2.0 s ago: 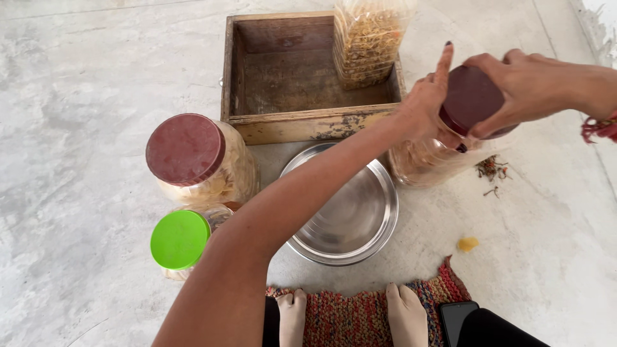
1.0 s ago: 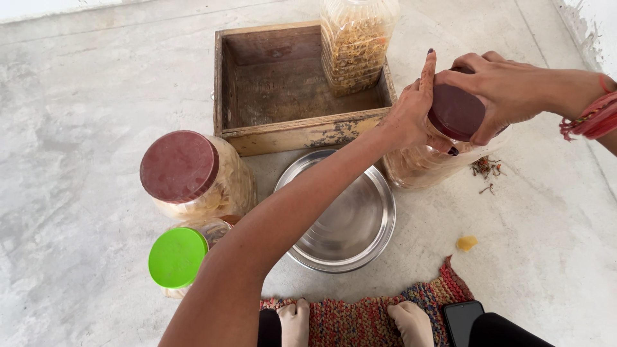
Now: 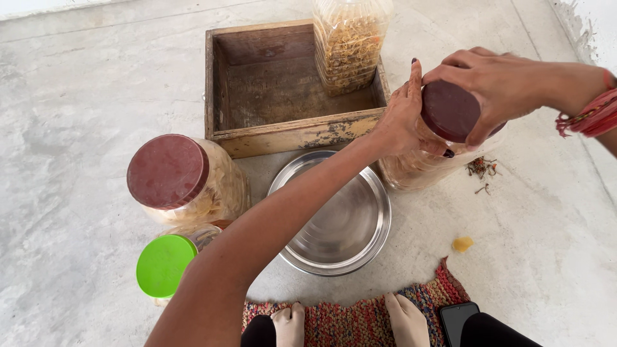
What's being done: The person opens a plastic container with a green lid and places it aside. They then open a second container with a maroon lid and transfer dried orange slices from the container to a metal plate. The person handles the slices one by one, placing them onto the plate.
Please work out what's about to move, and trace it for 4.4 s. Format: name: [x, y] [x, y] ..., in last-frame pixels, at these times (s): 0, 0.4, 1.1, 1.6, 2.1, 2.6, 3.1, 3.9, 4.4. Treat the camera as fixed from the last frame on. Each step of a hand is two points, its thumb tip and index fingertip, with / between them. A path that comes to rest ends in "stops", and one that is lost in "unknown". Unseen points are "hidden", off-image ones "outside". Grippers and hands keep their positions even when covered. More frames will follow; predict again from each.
maroon round lid: [461, 109] [463, 105] [549, 79] [466, 187] [427, 211] [420, 217] stops
clear wide-mouth plastic jar: [428, 148] [427, 146] [439, 137] [428, 134] [426, 134] [422, 132] [424, 132] [425, 134] [428, 136]
bunch of dried orange slices: hidden hidden hidden hidden hidden hidden [440, 116] [442, 103] [459, 100]
left hand: [443, 159]/[413, 60] [448, 156]/[413, 57] [446, 169]/[444, 94] [422, 152]/[402, 121] [425, 152]/[406, 116] [401, 129]/[418, 57] [400, 131]/[421, 68] [400, 135]/[438, 65] [400, 136]/[435, 69]
right hand: [473, 152]/[425, 81] [460, 146]/[436, 74] [536, 125]/[517, 57] [457, 213]/[456, 152] [410, 225]/[439, 178] [440, 98]/[445, 93] [417, 128]/[441, 97] [437, 125]/[449, 94] [450, 104]/[440, 83]

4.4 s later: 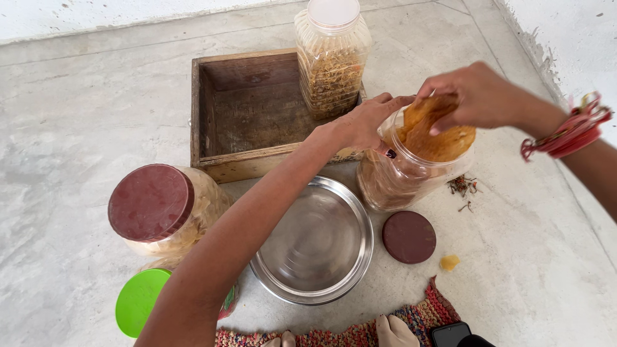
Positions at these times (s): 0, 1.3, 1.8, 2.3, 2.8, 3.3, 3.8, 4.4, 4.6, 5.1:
bunch of dried orange slices: [436, 129] [334, 177] [318, 236] [327, 242] stops
bunch of dried orange slices: hidden hidden hidden hidden hidden [426, 111] [325, 164] [291, 226] [289, 225] [286, 223]
bunch of dried orange slices: hidden hidden hidden hidden hidden hidden hidden hidden [423, 152] [425, 139]
left hand: [383, 160]/[413, 97] [306, 197]/[316, 193] [304, 217]/[315, 214] [343, 142]/[346, 134] [397, 149]/[407, 116] [431, 148]/[422, 102] [319, 172]/[326, 164] [283, 227]/[289, 212] [286, 218]/[289, 209] [318, 170]/[315, 161]
right hand: [428, 131]/[418, 110] [338, 173]/[327, 149] [320, 229]/[316, 214] [425, 110]/[422, 108] [413, 150]/[412, 148] [446, 107]/[435, 99] [418, 159]/[402, 139] [407, 163]/[402, 148] [407, 166]/[386, 145] [415, 154]/[402, 128]

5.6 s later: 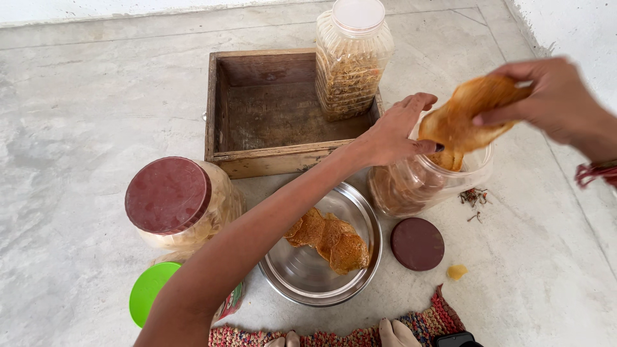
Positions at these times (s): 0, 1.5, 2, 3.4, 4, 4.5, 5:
bunch of dried orange slices: [468, 118] [315, 200] stops
bunch of dried orange slices: hidden hidden hidden [453, 149] [475, 107] [323, 226] [335, 238]
left hand: [436, 154]/[433, 99] [371, 177]/[373, 128] [425, 195]/[433, 131] [420, 199]/[428, 113] [438, 167]/[427, 118] [325, 144]/[332, 129] [377, 165]/[382, 113]
right hand: [487, 123]/[483, 95] [455, 130]/[456, 131] [429, 179]/[424, 169] [469, 150]/[462, 125] [492, 99]/[484, 68] [337, 224]/[333, 203] [459, 143]/[458, 140]

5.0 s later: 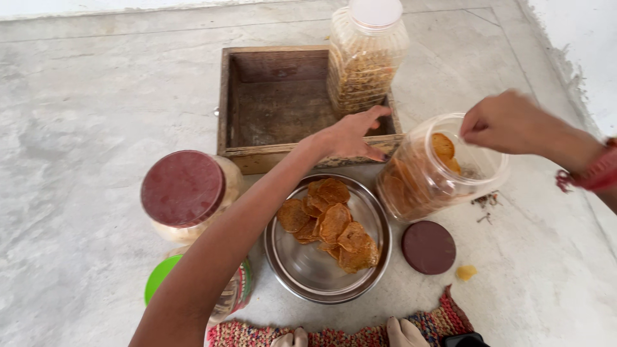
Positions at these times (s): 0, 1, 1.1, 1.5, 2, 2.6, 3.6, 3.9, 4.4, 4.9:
clear wide-mouth plastic jar: [439, 171] [442, 175] [449, 177] [459, 187] [442, 175] [442, 173] [443, 168] [443, 168] [444, 172] [463, 182]
bunch of dried orange slices: hidden hidden hidden hidden [463, 176] [478, 139] [314, 253] stops
left hand: [384, 162]/[390, 109] [433, 191]/[452, 143] [436, 193]/[463, 144] [445, 203]/[474, 160] [431, 186]/[454, 144] [432, 177]/[452, 108] [355, 160]/[359, 117] [351, 160]/[356, 119] [445, 182]/[465, 139] [454, 202]/[485, 153]
right hand: [467, 140]/[466, 137] [439, 183]/[428, 175] [442, 192]/[431, 180] [445, 196]/[442, 183] [460, 183]/[442, 178] [474, 140]/[479, 123] [334, 213]/[328, 203] [466, 114]/[473, 112] [446, 189]/[434, 170] [466, 196]/[465, 183]

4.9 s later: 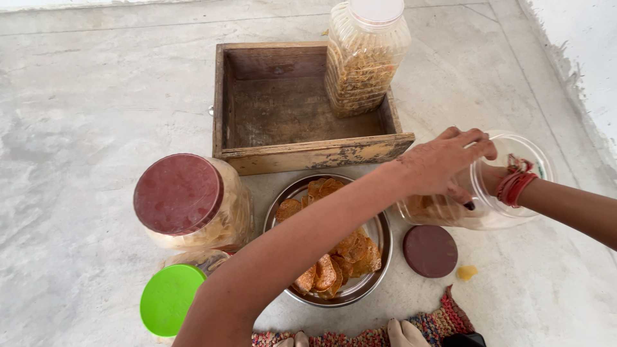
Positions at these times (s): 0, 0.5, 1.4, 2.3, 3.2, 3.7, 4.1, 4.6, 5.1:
clear wide-mouth plastic jar: [471, 185] [446, 176] [455, 169] [455, 169] [490, 194] [493, 205] [496, 206] [491, 199] [468, 183]
bunch of dried orange slices: hidden [476, 167] [426, 207] [352, 236] [358, 242] stops
bunch of dried orange slices: hidden hidden hidden hidden hidden [441, 213] [442, 215] [445, 212] [481, 173]
left hand: [462, 206]/[496, 155] [446, 191]/[473, 109] [386, 169]/[405, 105] [354, 171]/[360, 140] [481, 205]/[535, 158] [469, 196]/[523, 188] [469, 199]/[532, 189] [479, 195]/[528, 180] [463, 205]/[471, 127]
right hand: [471, 197]/[469, 183] [465, 178]/[452, 160] [435, 212]/[419, 191] [381, 227]/[357, 205] [471, 199]/[480, 141] [455, 203]/[451, 184] [458, 206]/[454, 190] [490, 210]/[488, 199] [478, 179]/[476, 153]

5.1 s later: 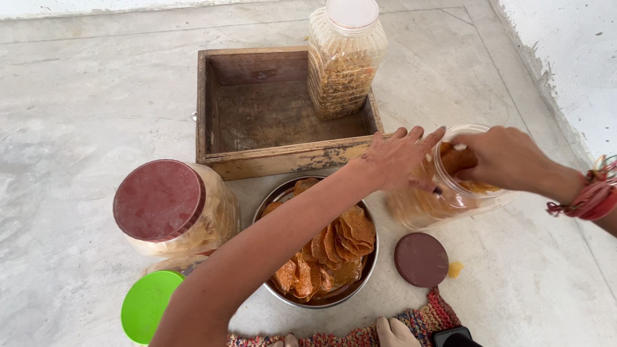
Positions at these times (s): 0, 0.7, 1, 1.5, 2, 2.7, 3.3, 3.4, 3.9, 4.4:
clear wide-mouth plastic jar: [443, 179] [426, 171] [415, 168] [417, 165] [417, 165] [417, 165] [417, 165] [417, 165] [417, 165] [427, 166]
bunch of dried orange slices: [455, 169] [453, 146] [460, 122] [475, 92] [322, 193] [297, 212] [295, 214] [292, 212] [289, 195] [289, 195]
left hand: [440, 201]/[445, 126] [426, 189]/[425, 109] [422, 177]/[417, 100] [437, 126]/[435, 80] [319, 191]/[324, 184] [298, 207]/[287, 177] [297, 193]/[286, 197] [297, 185]/[288, 187] [356, 181]/[359, 134] [434, 195]/[444, 123]
right hand: [454, 176]/[452, 151] [437, 149]/[444, 126] [460, 123]/[465, 97] [495, 77]/[501, 48] [351, 174]/[344, 153] [333, 203]/[334, 183] [400, 136]/[400, 132] [440, 129]/[437, 124] [422, 173]/[411, 152] [462, 123]/[459, 141]

